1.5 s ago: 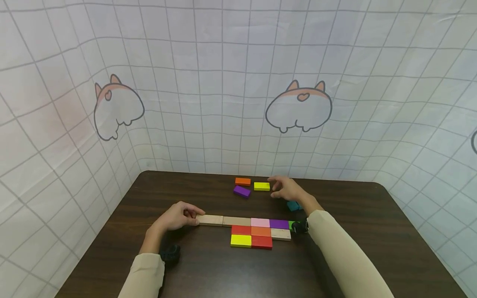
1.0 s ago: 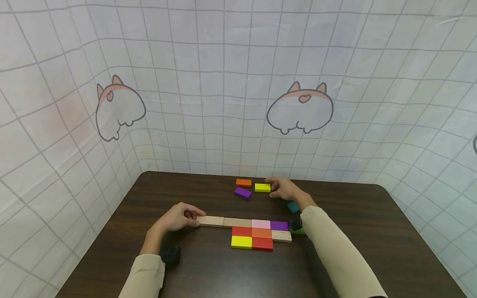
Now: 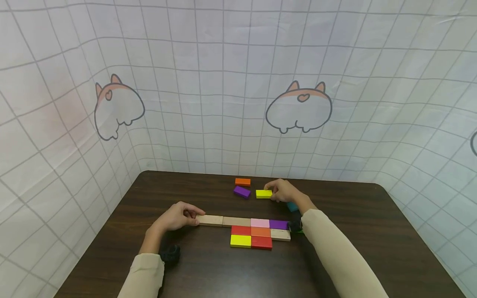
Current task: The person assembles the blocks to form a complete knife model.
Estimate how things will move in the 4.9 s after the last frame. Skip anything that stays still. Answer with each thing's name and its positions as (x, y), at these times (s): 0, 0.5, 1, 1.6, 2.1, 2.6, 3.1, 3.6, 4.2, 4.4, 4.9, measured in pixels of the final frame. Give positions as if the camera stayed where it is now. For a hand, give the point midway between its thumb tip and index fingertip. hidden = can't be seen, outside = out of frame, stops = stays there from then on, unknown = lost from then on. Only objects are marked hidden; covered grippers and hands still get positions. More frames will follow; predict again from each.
yellow rectangular block: (264, 194) (265, 196) (275, 201) (291, 222) (295, 241) (293, 245) (292, 246) (288, 244) (282, 244) stops
right hand: (266, 192) (268, 193) (277, 200) (294, 220) (296, 237) (296, 242) (295, 244) (292, 242) (286, 241) stops

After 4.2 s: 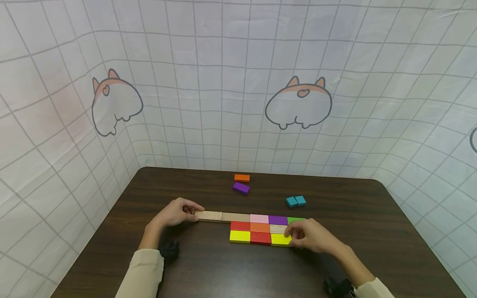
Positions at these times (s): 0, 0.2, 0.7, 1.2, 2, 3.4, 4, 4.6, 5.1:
purple rectangular block: (241, 188) (241, 188) (241, 188) (241, 188) (241, 188) (243, 191) (252, 194) (260, 212) (259, 233)
right hand: (285, 236) (285, 237) (285, 237) (281, 229) (252, 186) (243, 189) (251, 193) (259, 212) (258, 230)

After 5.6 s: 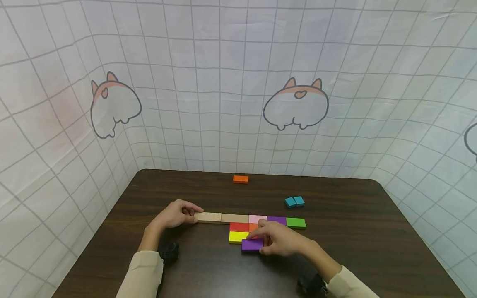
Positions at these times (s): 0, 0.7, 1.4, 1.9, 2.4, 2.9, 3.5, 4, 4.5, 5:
purple rectangular block: (252, 245) (249, 249) (248, 249) (244, 248) (239, 247) stops
right hand: (252, 243) (250, 246) (252, 246) (248, 245) (245, 244) (243, 245) (247, 239) (254, 204) (250, 185) (248, 182)

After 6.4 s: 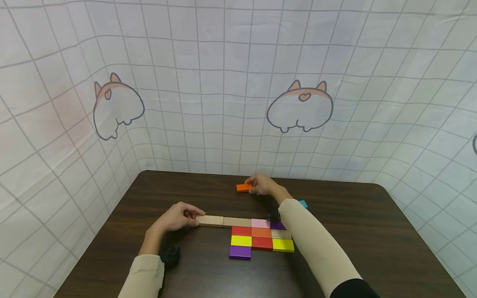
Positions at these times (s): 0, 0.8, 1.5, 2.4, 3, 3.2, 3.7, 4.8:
orange rectangular block: (244, 188) (254, 196) (268, 214) (271, 253) (267, 257) (267, 257) (266, 258) (263, 253)
right hand: (246, 186) (256, 195) (270, 215) (273, 249) (271, 253) (271, 254) (269, 253) (267, 250)

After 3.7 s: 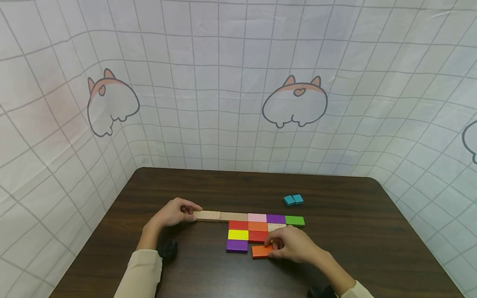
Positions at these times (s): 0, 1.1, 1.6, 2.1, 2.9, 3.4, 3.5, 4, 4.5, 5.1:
right hand: (265, 246) (263, 244) (263, 244) (264, 245) (292, 198) (297, 195) stops

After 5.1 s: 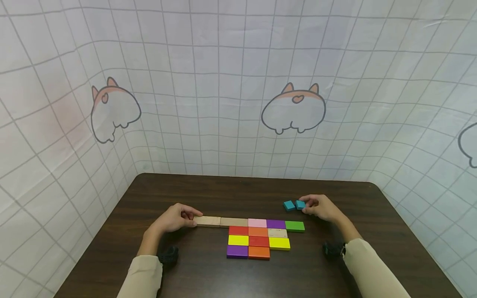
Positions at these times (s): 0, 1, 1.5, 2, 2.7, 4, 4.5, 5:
small teal square block: (300, 204) (304, 216) (297, 234) (294, 236) stops
right hand: (298, 203) (301, 215) (294, 231) (293, 233) (292, 233) (293, 234) (294, 217) (290, 201)

